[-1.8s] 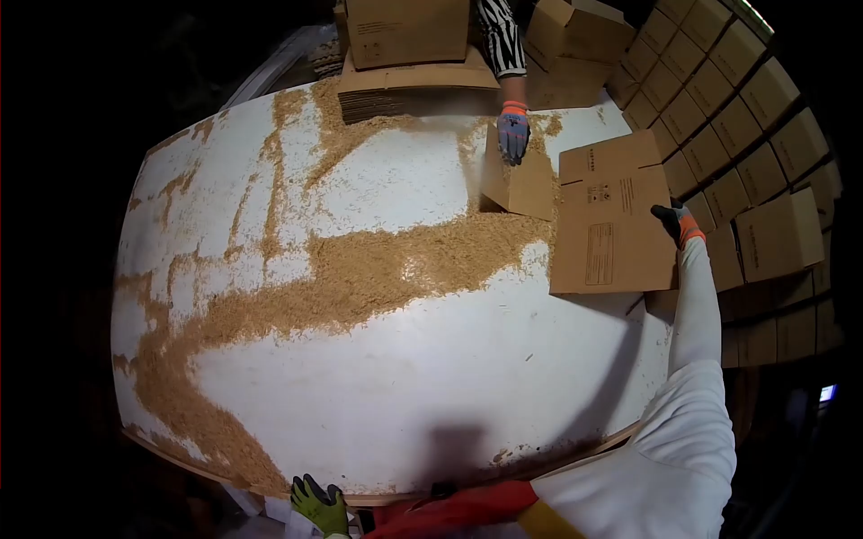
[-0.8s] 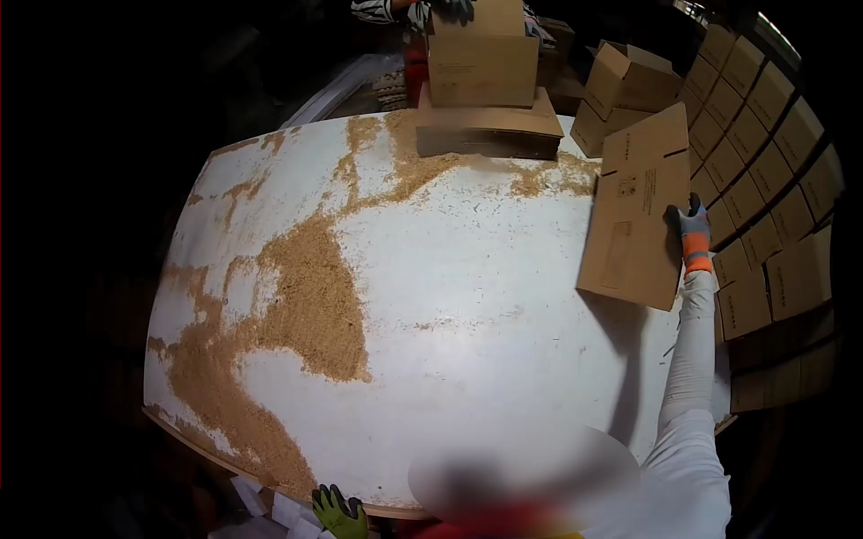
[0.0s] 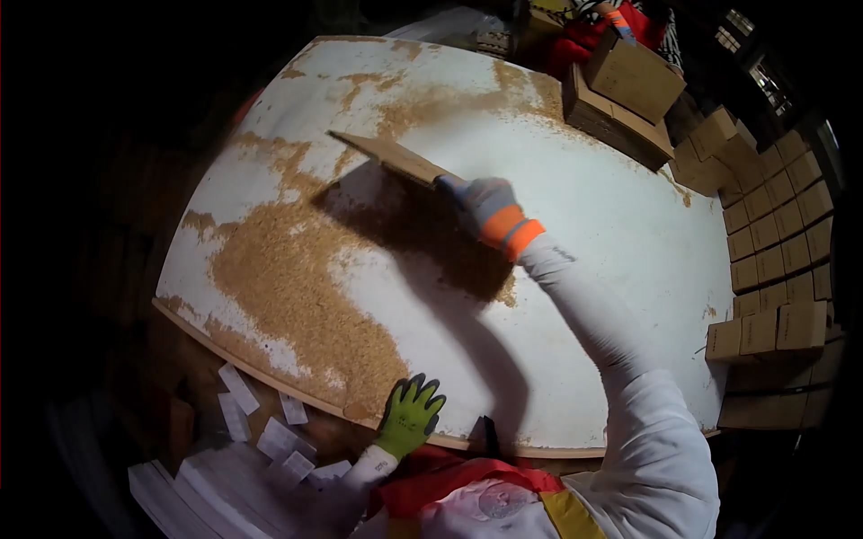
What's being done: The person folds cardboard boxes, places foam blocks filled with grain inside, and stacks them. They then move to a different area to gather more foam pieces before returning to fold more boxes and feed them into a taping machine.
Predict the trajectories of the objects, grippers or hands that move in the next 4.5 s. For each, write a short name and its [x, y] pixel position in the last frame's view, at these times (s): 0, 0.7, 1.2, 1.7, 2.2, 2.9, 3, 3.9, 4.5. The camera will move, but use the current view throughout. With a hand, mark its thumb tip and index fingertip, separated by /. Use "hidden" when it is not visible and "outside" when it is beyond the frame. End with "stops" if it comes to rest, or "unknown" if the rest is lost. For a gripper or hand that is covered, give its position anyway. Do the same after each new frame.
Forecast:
flattened cardboard box: [402, 162] [495, 247] [283, 182] [311, 180] [583, 411] [205, 258] [171, 235] [567, 120] [513, 42]
left hand: [437, 418]/[444, 400] [392, 411]/[399, 396] [273, 377]/[277, 363] [200, 362]/[194, 339] [228, 378]/[215, 342] [200, 403]/[190, 391] [192, 396]/[185, 384] [324, 248]/[321, 219] [329, 243]/[324, 219]
right hand: [466, 199]/[454, 180] [549, 252]/[550, 242] [304, 163]/[311, 157] [346, 170]/[357, 162] [626, 446]/[637, 434] [222, 255]/[231, 249] [181, 232]/[192, 233] [574, 204]/[597, 178] [517, 65]/[520, 64]

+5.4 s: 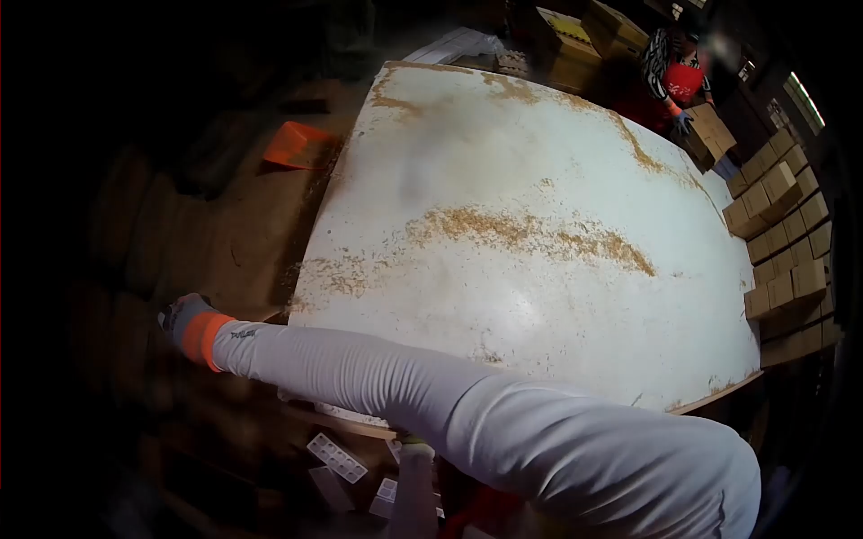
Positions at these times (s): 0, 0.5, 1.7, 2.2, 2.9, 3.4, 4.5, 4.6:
flattened cardboard box: [621, 173] [621, 231] [237, 293] [611, 207] [354, 121] [287, 316] [550, 513] [560, 511]
left hand: [429, 388]/[410, 374] [419, 416]/[407, 396] [409, 419]/[395, 405] [399, 344]/[373, 313] [395, 311]/[370, 286] [382, 358]/[350, 351] [575, 529]/[572, 528] [564, 529]/[561, 526]
right hand: [187, 337]/[172, 318] [679, 280]/[681, 267] [264, 288]/[271, 261] [631, 231]/[642, 223] [379, 99]/[378, 97] [315, 302]/[299, 298] outside outside

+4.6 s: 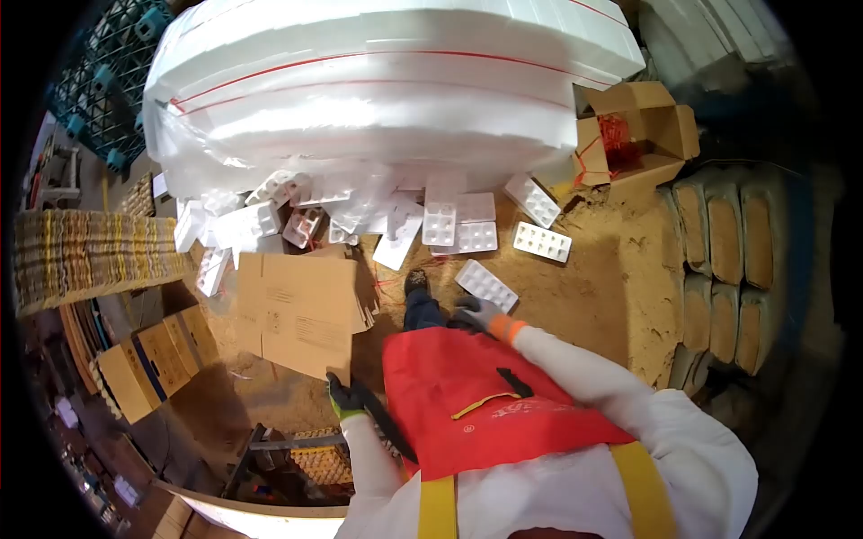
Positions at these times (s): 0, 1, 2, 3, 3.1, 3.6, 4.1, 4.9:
flattened cardboard box: [297, 313] [293, 283] stops
long bundle of white foam trays: [391, 57] [433, 8] [638, 36] [406, 514] [398, 529] [471, 533] outside outside
red plastic strap: [391, 53] outside outside [466, 526] [459, 538] outside outside outside
left hand: [337, 372]/[338, 366] [541, 293]/[530, 290] [605, 144]/[618, 124] outside outside [637, 503]/[623, 504] [654, 529]/[650, 534] [572, 470]/[549, 484]
right hand: [454, 311]/[454, 305] [590, 9]/outside [801, 185]/[796, 170] [545, 404]/[532, 400] [528, 425]/[517, 421] outside [580, 527]/[572, 532] [553, 207]/[551, 208]

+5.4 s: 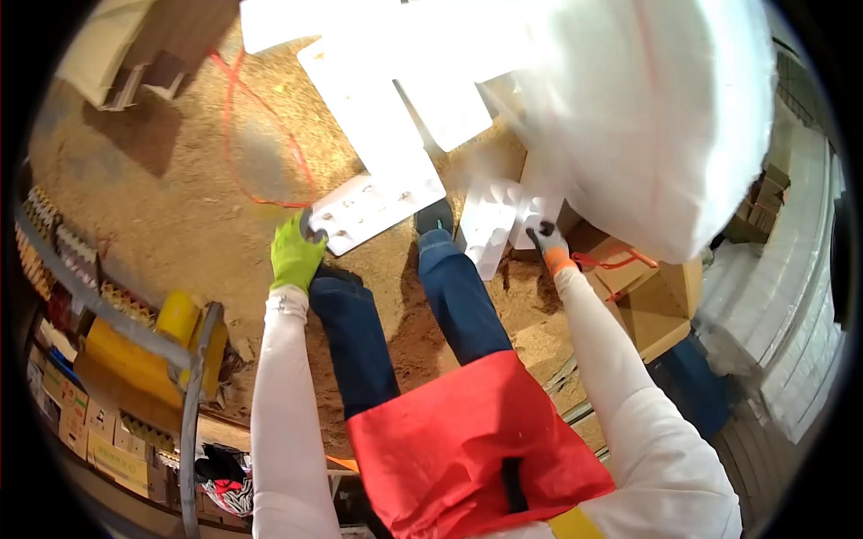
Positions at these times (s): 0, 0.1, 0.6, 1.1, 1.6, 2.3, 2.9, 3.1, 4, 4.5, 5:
pair of white foam trays: [378, 175] [383, 174] [372, 148] [363, 234] hidden hidden hidden hidden hidden hidden hidden
pair of white foam trays: [512, 220] [507, 219] [525, 232] [560, 272] [441, 330] hidden hidden hidden hidden hidden hidden
left hand: [323, 239]/[307, 213] [341, 213]/[328, 181] [349, 185]/[347, 157] [340, 305]/[327, 276] unknown
right hand: [526, 229]/[542, 223] [515, 210]/[539, 208] [533, 236]/[538, 230] [566, 296]/[568, 278] [269, 208]/[336, 21] unknown

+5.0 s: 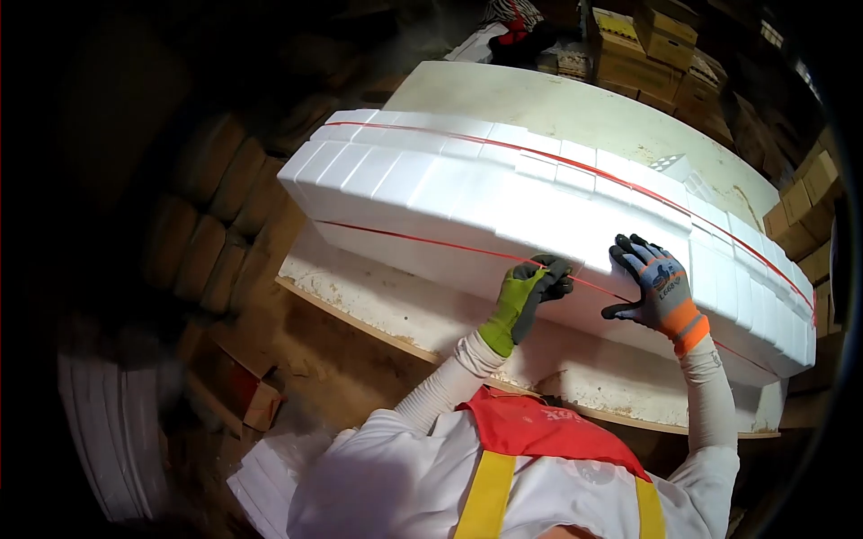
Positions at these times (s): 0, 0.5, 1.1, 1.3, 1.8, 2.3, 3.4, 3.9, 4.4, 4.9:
long bundle of white foam trays: [546, 222] [567, 246] [559, 268] [568, 290] [572, 267] [581, 254] [552, 212] [579, 239] [579, 275] [581, 260]
red plastic strap: [539, 264] [585, 176] [575, 184] [596, 195] [598, 142] [589, 214] [536, 226] [592, 211] [569, 267] [629, 111]
left hand: [554, 268]/[563, 265] [512, 325]/[527, 325] [552, 149]/[549, 155] [564, 178]/[542, 185] [551, 132]/[554, 136] [515, 196]/[529, 193] [468, 218]/[489, 204] [552, 120]/[555, 125] [550, 140]/[551, 157] [570, 89]/[562, 98]
right hand: [609, 311]/[620, 252] [626, 302]/[622, 266] [594, 217]/[604, 180] [594, 212]/[605, 180] [614, 202]/[608, 191] [657, 246]/[673, 211] [619, 258]/[626, 239] [620, 272]/[626, 256] [637, 218]/[648, 184] [653, 218]/[652, 190]

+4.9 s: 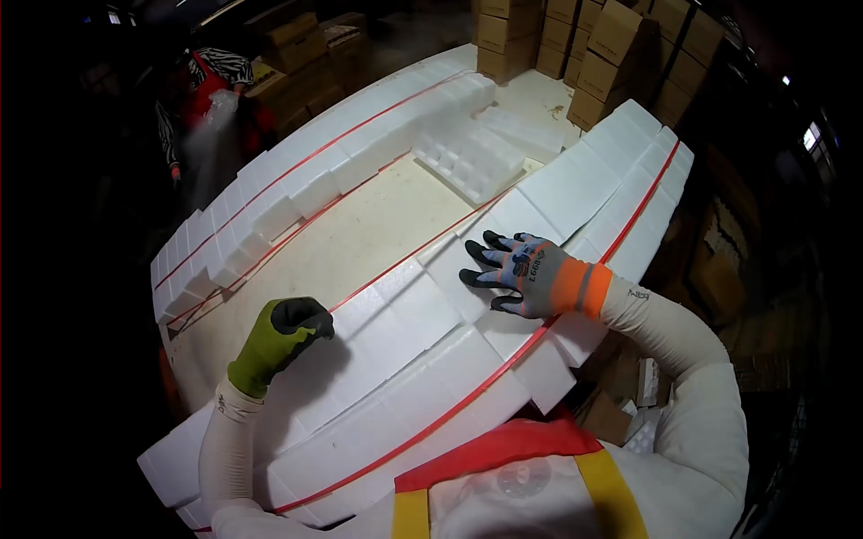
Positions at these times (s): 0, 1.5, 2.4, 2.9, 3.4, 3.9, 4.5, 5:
long bundle of white foam trays: [452, 337] [418, 322] stops
red plastic strap: [391, 267] [621, 200] [407, 421] [453, 484] [489, 399] [522, 377] [451, 444] [564, 343]
single white foam tray: hidden hidden [237, 514] [237, 514] [237, 514] [377, 497] [353, 274] [383, 242]
left hand: [322, 326]/[323, 332] [628, 189]/[633, 175] [214, 534]/[200, 531] [278, 535]/[275, 526] [290, 515]/[284, 500] [299, 522]/[296, 502] [299, 528]/[289, 518] [304, 498]/[285, 483]
right hand: [500, 304]/[468, 276] [637, 160]/[653, 161] [621, 183]/[618, 170] [625, 309]/[633, 304] [586, 321]/[594, 316] [415, 496]/[389, 467] [557, 338]/[588, 303] [544, 334]/[557, 320]

